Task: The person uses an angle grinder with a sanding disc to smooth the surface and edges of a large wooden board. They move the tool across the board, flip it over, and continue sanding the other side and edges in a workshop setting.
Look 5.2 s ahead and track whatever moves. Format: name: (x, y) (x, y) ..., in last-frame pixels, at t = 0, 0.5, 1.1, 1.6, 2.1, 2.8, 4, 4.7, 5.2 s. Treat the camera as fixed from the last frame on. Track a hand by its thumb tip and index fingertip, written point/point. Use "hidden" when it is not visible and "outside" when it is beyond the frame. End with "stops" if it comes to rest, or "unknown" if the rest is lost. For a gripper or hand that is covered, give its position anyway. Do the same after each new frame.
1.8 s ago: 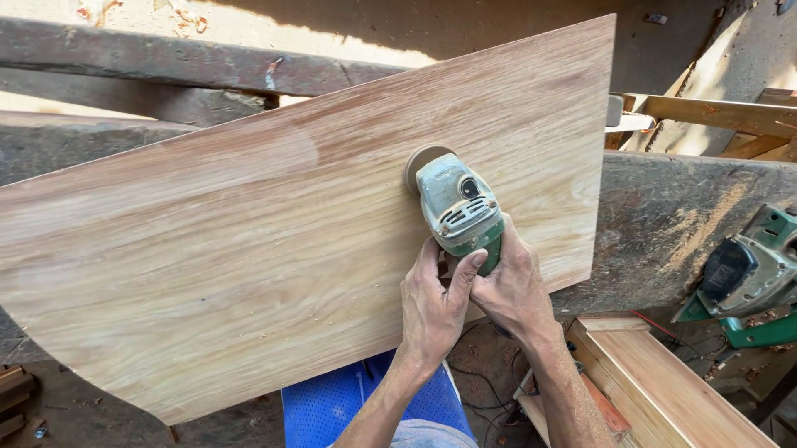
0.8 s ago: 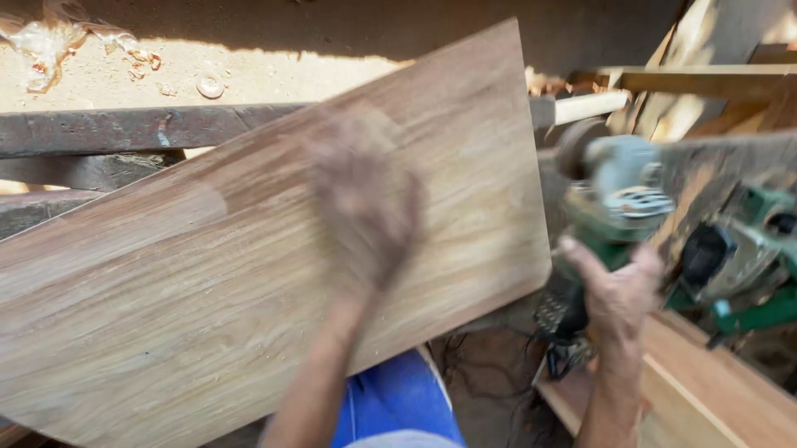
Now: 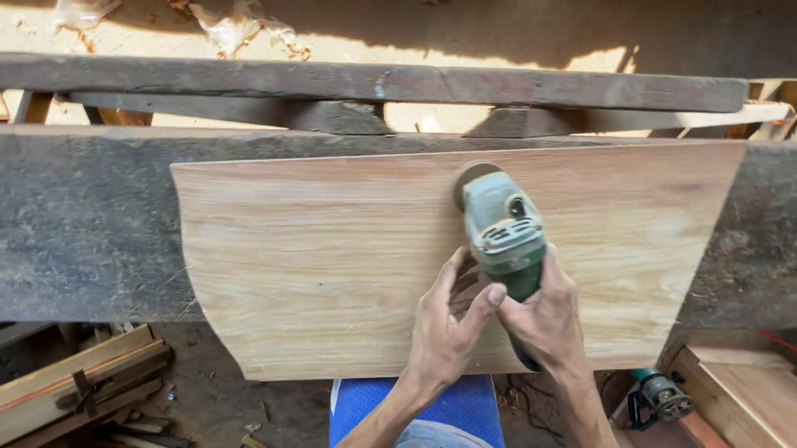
green and silver angle grinder: (509, 249) (444, 242) (593, 245) (699, 254) (728, 269) (526, 254) (708, 297) (600, 312) (441, 320)
left hand: (502, 291)/(469, 247) (459, 268)/(454, 250) (612, 275)/(579, 256) (730, 283)/(673, 263) (760, 299)/(687, 281) (548, 287)/(521, 267) (734, 329)/(681, 300) (618, 350)/(580, 320) (468, 355)/(462, 331)
right hand: (484, 280)/(519, 242) (437, 280)/(464, 225) (571, 271)/(598, 245) (659, 275)/(690, 249) (684, 280)/(710, 265) (513, 277)/(536, 252) (673, 314)/(706, 288) (564, 330)/(600, 306) (456, 350)/(480, 313)

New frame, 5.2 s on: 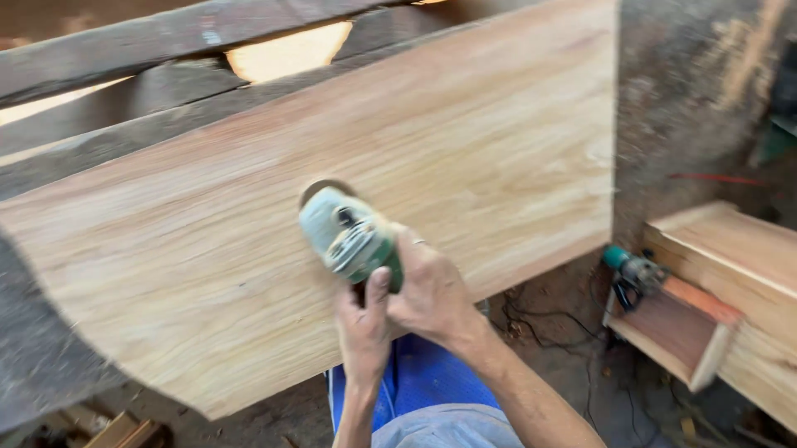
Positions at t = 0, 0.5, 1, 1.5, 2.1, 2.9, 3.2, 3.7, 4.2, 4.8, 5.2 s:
green and silver angle grinder: (355, 249) (568, 208) (649, 179) (494, 241) (338, 293) (497, 297) (569, 277) (645, 260) (548, 287) (443, 306) (465, 315)
left hand: (390, 270)/(389, 256) (575, 231)/(550, 219) (654, 199)/(594, 203) (515, 260)/(487, 250) (364, 312)/(365, 292) (505, 314)/(489, 294) (573, 296)/(549, 274) (646, 278)/(604, 266) (556, 305)/(526, 286) (428, 331)/(427, 317) (482, 395)/(453, 367)
right hand: (379, 272)/(389, 227) (537, 236)/(558, 206) (593, 208)/(618, 183) (477, 259)/(502, 226) (361, 304)/(379, 277) (491, 319)/(505, 274) (542, 296)/(558, 267) (593, 275)/(614, 248) (520, 302)/(540, 278) (446, 339)/(454, 295) (465, 335)/(447, 319)

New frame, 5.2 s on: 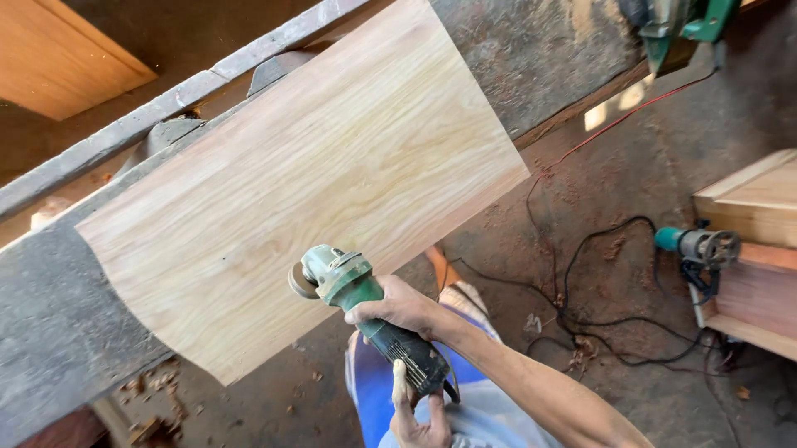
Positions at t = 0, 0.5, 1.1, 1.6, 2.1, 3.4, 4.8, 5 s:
green and silver angle grinder: (365, 306) (392, 280) (536, 84) (512, 56) (545, 56) (460, 141) (460, 141) hidden
pale wooden panel with a curved end: (311, 193) (311, 193) (311, 193) (291, 261) (251, 243) (227, 266) outside outside
left hand: (436, 388)/(394, 363) (464, 321)/(451, 301) (366, 278)/(377, 277) (237, 404)/(276, 407) (123, 344)/(200, 367) (251, 371)/(276, 352) outside outside
right hand: (349, 318)/(349, 313) (394, 293)/(379, 297) (520, 125)/(528, 82) (492, 82)/(501, 63) (514, 81)/(526, 67) (165, 319)/(151, 286) outside outside

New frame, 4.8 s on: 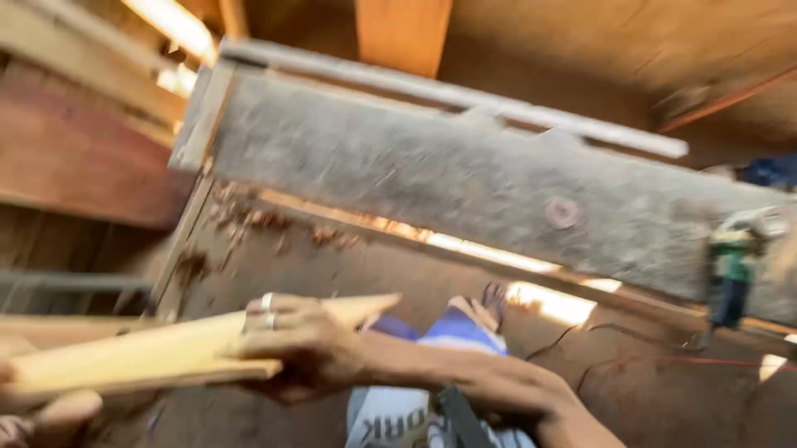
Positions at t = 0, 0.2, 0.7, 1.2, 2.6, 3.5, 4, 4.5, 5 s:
pale wooden panel with a curved end: (187, 351) (108, 318) (45, 201) (92, 105) (139, 193) (46, 134) (108, 101) (134, 88) (152, 78)
left hand: outside/(17, 303) outside/(46, 332) (10, 218)/outside (72, 123)/(64, 115) (170, 229)/(154, 227) (15, 144)/(27, 162) (75, 96)/(70, 100) unknown
right hand: (252, 377)/(234, 357) (175, 384)/(141, 352) (204, 245)/(199, 221) (324, 160)/(350, 123) (354, 229)/(413, 223) (325, 199)/(378, 185) (314, 190)/(368, 178) (307, 184)/(362, 178) (314, 177)/(372, 176)

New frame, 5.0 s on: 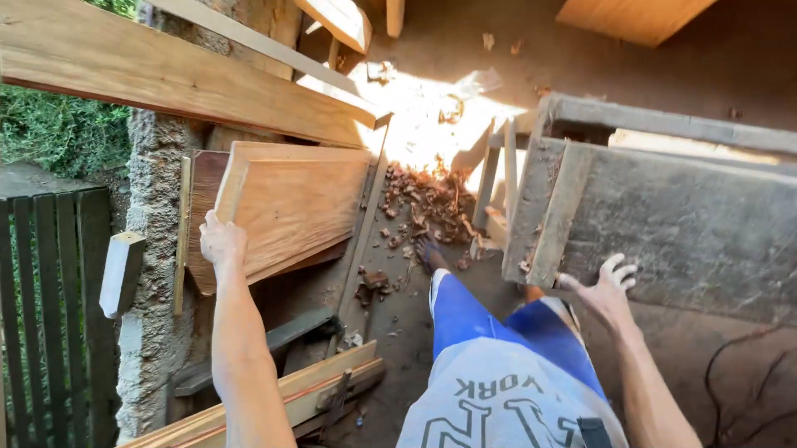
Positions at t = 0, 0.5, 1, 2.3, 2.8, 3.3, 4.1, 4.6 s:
brown raised wooden panel with an arched end: (629, 17) (629, 17) (629, 17) outside outside (654, 193) (736, 294) (779, 291)
left hand: (235, 218)/(210, 206) (295, 228)/(260, 212) (533, 87)/(537, 34) outside outside (454, 190)/(434, 202) (576, 205)/(549, 236) (641, 281)/(638, 260)
right hand: (558, 281)/(624, 257) (585, 281)/(621, 255) (694, 196)/(736, 175) (736, 177)/(772, 163) outside outside outside outside/(775, 343)

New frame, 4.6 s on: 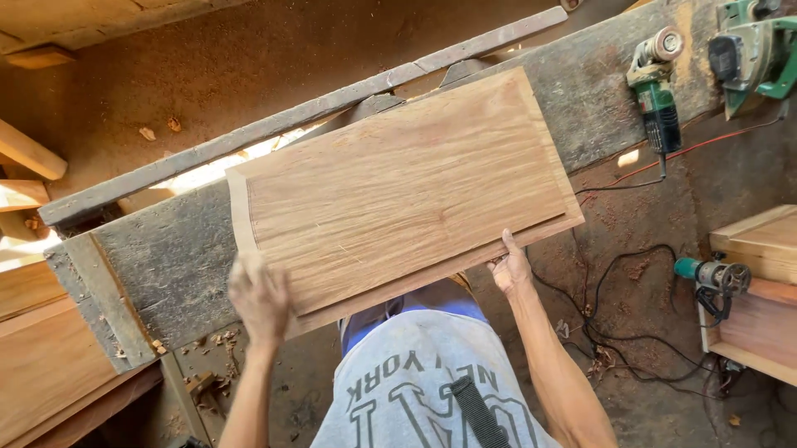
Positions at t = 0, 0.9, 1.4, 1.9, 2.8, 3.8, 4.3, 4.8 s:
green and silver angle grinder: (656, 93) (656, 93) (618, 105) (530, 270) (413, 361) (323, 380) (286, 388) (277, 390)
brown raised wooden panel with an arched end: (401, 199) (392, 196) (366, 204) (377, 206) (377, 206) (367, 242) (318, 287) (318, 287)
left hand: (285, 266)/(261, 253) (399, 301)/(364, 285) (365, 295)/(370, 289) (424, 281)/(430, 273) (467, 402)/(490, 399) (305, 353)/(315, 336) (364, 388)/(360, 372) (354, 387)/(356, 375)
right hand: (508, 229)/(500, 225) (577, 182)/(587, 178) (598, 141)/(627, 116) (539, 272)/(525, 255) (461, 338)/(455, 323) (392, 381)/(401, 354) (374, 396)/(378, 363) (363, 398)/(367, 364)

